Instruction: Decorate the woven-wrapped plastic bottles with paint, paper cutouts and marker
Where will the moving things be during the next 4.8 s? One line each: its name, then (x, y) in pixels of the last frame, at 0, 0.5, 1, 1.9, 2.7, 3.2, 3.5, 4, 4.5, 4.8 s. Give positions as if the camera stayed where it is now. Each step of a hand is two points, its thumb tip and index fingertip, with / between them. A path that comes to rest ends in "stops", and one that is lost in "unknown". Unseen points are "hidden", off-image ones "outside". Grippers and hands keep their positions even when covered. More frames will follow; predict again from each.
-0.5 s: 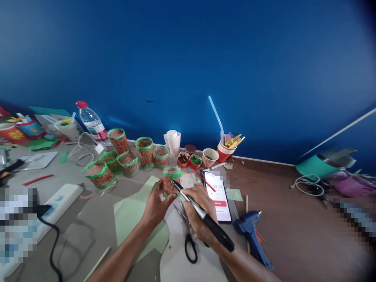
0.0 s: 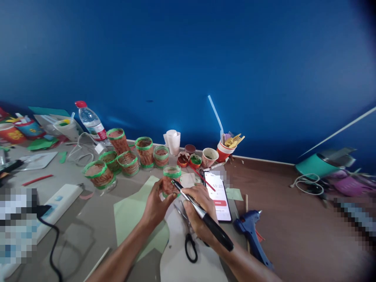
black and silver marker pen: (200, 212) (200, 212) (203, 211) (211, 208) (217, 208) (215, 208) (214, 206) (213, 199) stops
right hand: (187, 201)/(181, 193) (187, 201)/(181, 193) (188, 200)/(182, 191) (197, 196)/(193, 186) (199, 197)/(190, 191) (196, 197)/(189, 191) (192, 194)/(191, 190) (192, 190)/(190, 191) stops

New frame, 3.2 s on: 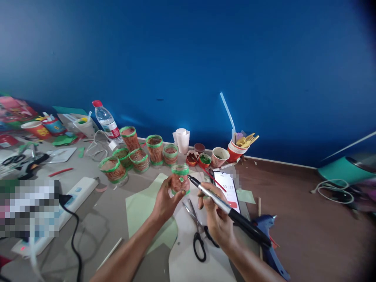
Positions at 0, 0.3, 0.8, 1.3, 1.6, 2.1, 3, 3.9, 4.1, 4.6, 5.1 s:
black and silver marker pen: (226, 208) (224, 206) (223, 199) (222, 199) (223, 198) (225, 196) (220, 203) (221, 205) (220, 206) (218, 207) (219, 204)
right hand: (206, 196)/(198, 190) (202, 193)/(201, 188) (201, 189)/(199, 189) (199, 190)/(197, 188) (200, 188)/(198, 187) (205, 185)/(202, 186) (198, 192)/(195, 189) (201, 193)/(200, 189) (200, 194)/(197, 189) (200, 192)/(198, 188) (203, 191)/(198, 186)

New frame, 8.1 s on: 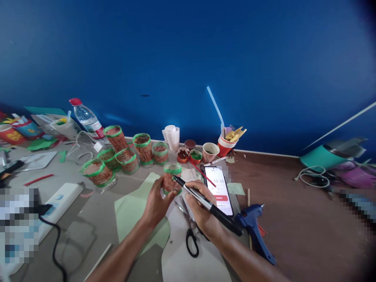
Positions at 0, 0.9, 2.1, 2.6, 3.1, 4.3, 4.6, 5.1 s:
black and silver marker pen: (206, 204) (209, 201) (210, 183) (213, 189) (215, 187) (216, 184) (216, 184) (214, 188)
right hand: (189, 194)/(186, 186) (190, 191)/(188, 185) (202, 177)/(197, 183) (194, 182)/(194, 180) (196, 181)/(194, 179) (197, 179)/(196, 178) (197, 180)/(194, 179) (195, 183)/(193, 180)

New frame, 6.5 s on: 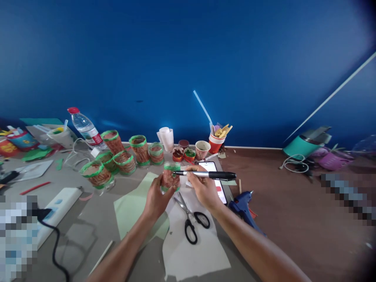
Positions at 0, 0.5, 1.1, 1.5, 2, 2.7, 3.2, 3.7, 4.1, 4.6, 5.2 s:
black and silver marker pen: (204, 174) (209, 175) (205, 175) (209, 172) (212, 170) (209, 171) (210, 169) (211, 170) (212, 169) (210, 170) (208, 183)
left hand: (174, 185)/(167, 175) (174, 184)/(169, 175) (174, 183)/(169, 176) (174, 182)/(169, 173) (172, 180)/(172, 173) (173, 181)/(175, 175) (170, 182)/(175, 175) (168, 182)/(173, 175) stops
right hand: (189, 173)/(186, 171) (190, 171)/(188, 171) (188, 172)/(186, 171) (193, 167)/(191, 168) (199, 164)/(195, 166) (194, 165)/(190, 167) (197, 164)/(192, 167) (198, 165)/(193, 167) (197, 164)/(193, 166) (196, 165)/(191, 167) (190, 175)/(185, 173)

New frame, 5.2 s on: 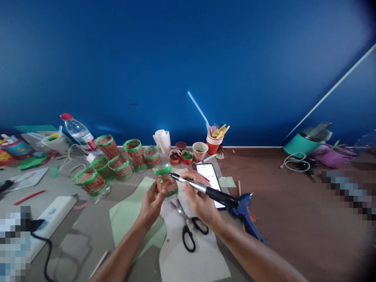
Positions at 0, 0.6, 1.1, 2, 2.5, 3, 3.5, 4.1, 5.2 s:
black and silver marker pen: (203, 189) (202, 193) (204, 189) (206, 180) (206, 177) (207, 177) (208, 175) (207, 175) (195, 200)
right hand: (184, 181)/(180, 179) (183, 184)/(177, 181) (185, 181)/(181, 179) (190, 175)/(186, 174) (190, 172)/(186, 173) (190, 173)/(186, 174) (192, 171)/(188, 172) (191, 170)/(187, 172) (178, 193)/(171, 190)

